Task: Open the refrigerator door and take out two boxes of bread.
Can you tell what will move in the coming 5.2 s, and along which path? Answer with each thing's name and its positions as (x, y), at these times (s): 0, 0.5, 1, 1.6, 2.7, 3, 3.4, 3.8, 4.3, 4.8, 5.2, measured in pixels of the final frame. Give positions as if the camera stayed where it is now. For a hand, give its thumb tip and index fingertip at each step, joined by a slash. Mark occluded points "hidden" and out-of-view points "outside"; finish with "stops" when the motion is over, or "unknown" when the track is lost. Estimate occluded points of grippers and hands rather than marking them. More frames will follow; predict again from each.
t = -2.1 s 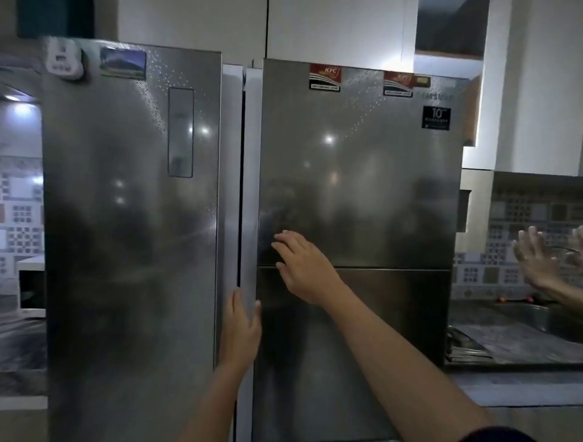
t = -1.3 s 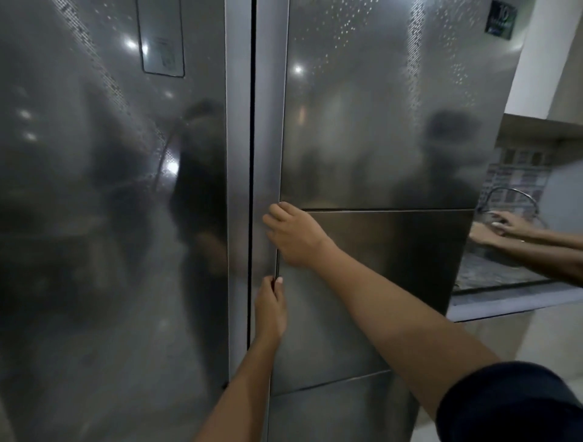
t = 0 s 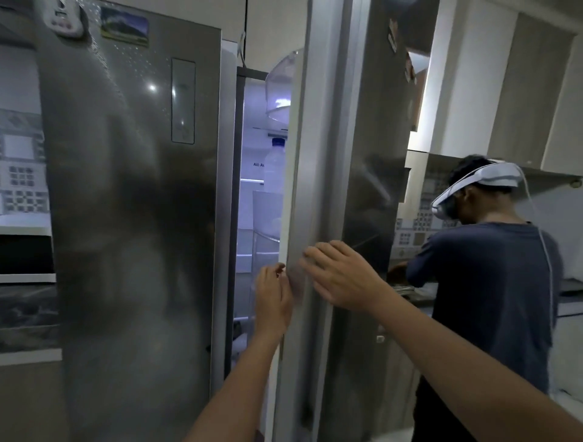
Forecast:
stainless steel refrigerator door with bottle racks: (351, 246) (390, 253) (439, 260) (469, 258) (377, 252) stops
left hand: (284, 273)/(289, 272) (308, 233)/(309, 226) (379, 224)/(367, 212) (445, 248)/(436, 217) (362, 252)/(366, 236) (295, 248)/(294, 235) (269, 240)/(262, 241) (272, 239)/(260, 240) (281, 244)/(271, 240) (288, 244)/(278, 238) (290, 245)/(278, 236)
right hand: (314, 278)/(308, 263) (362, 256)/(353, 220) (408, 252)/(409, 215) (501, 259)/(522, 218) (389, 256)/(387, 240) (313, 254)/(311, 242) (294, 241)/(299, 235) (297, 238)/(309, 240) (291, 243)/(300, 237) (293, 247)/(299, 238) (295, 249)/(300, 239)

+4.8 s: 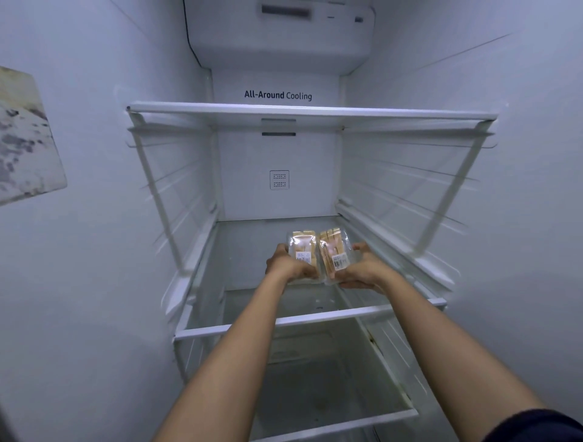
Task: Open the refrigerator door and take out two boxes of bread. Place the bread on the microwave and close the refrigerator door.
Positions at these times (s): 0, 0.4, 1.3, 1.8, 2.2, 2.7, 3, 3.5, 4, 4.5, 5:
clear plastic box of bread: (303, 253) (311, 252) (297, 375) hidden hidden hidden hidden hidden outside outside outside
clear plastic box of bread: (336, 252) (345, 253) (410, 385) hidden hidden hidden hidden hidden outside outside outside
left hand: (321, 275)/(297, 254) (325, 278)/(297, 250) outside/(259, 301) unknown
right hand: (333, 280)/(345, 252) (339, 285)/(348, 253) outside/(418, 318) unknown

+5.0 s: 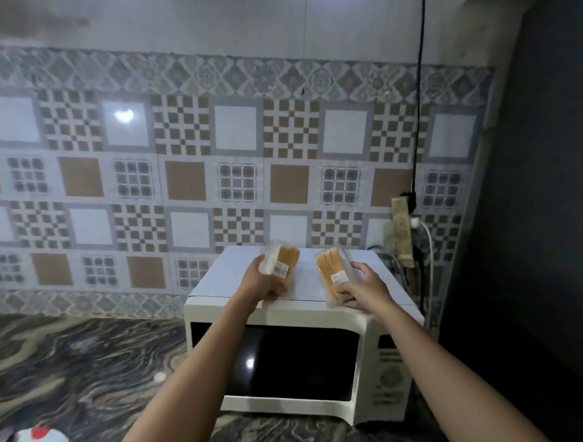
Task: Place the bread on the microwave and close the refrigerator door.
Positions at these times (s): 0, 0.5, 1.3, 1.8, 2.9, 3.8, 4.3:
clear plastic box of bread: (334, 272) (335, 270) (326, 263) (325, 264) hidden hidden hidden
left hand: (283, 289)/(269, 259) (287, 278)/(256, 249) (286, 277)/(265, 249) (270, 270)/(255, 256) unknown
right hand: (336, 287)/(345, 264) (331, 280)/(347, 257) (316, 276)/(342, 244) (335, 281)/(347, 278) unknown

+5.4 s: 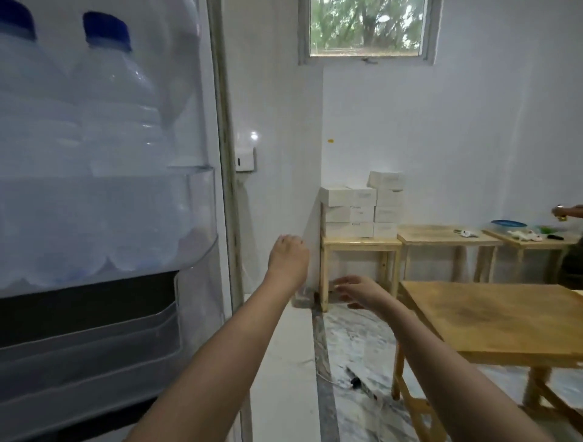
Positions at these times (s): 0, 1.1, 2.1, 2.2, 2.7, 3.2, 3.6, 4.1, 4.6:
stainless steel refrigerator door with bottle racks: (109, 264) (75, 348) outside outside outside outside outside outside outside
left hand: (295, 254)/(300, 246) (248, 270)/(241, 249) outside outside unknown
right hand: (337, 288)/(332, 285) (241, 308)/(234, 318) outside outside unknown

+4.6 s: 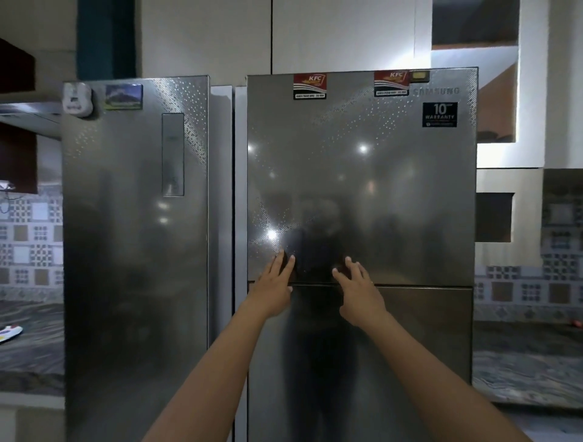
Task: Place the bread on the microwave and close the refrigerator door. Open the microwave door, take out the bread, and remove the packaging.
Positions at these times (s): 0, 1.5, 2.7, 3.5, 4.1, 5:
left hand: (290, 285)/(290, 253) outside outside (102, 294)/(107, 290) (127, 296)/(127, 302) (127, 297)/(124, 301)
right hand: (344, 303)/(334, 265) outside outside (122, 274)/(127, 270) (142, 280)/(146, 277) (144, 281)/(148, 276)

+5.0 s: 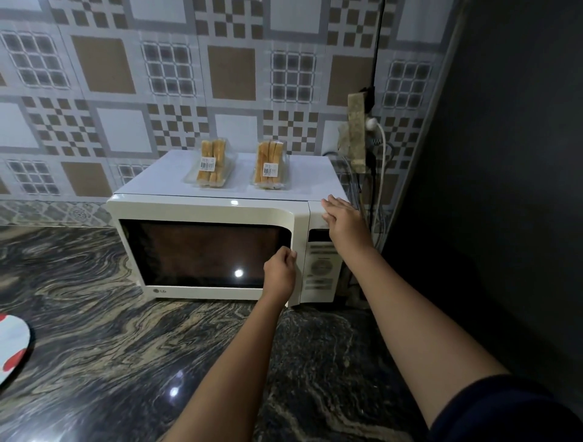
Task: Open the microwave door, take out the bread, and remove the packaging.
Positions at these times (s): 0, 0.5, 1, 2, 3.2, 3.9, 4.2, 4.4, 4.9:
white microwave door with dark window: (211, 252) (213, 259) (216, 272) (132, 295) (138, 279) (110, 281) stops
left hand: (292, 252)/(292, 265) (288, 270)/(285, 287) (261, 318)/(256, 338) outside outside outside (99, 321)/(130, 297) (152, 227)/(153, 213) (205, 161)/(180, 157)
right hand: (330, 213)/(326, 198) (332, 212)/(326, 197) (300, 253)/(300, 242) outside outside outside/(194, 393) (321, 357)/(315, 304) (305, 264)/(305, 233) (259, 172)/(277, 173)

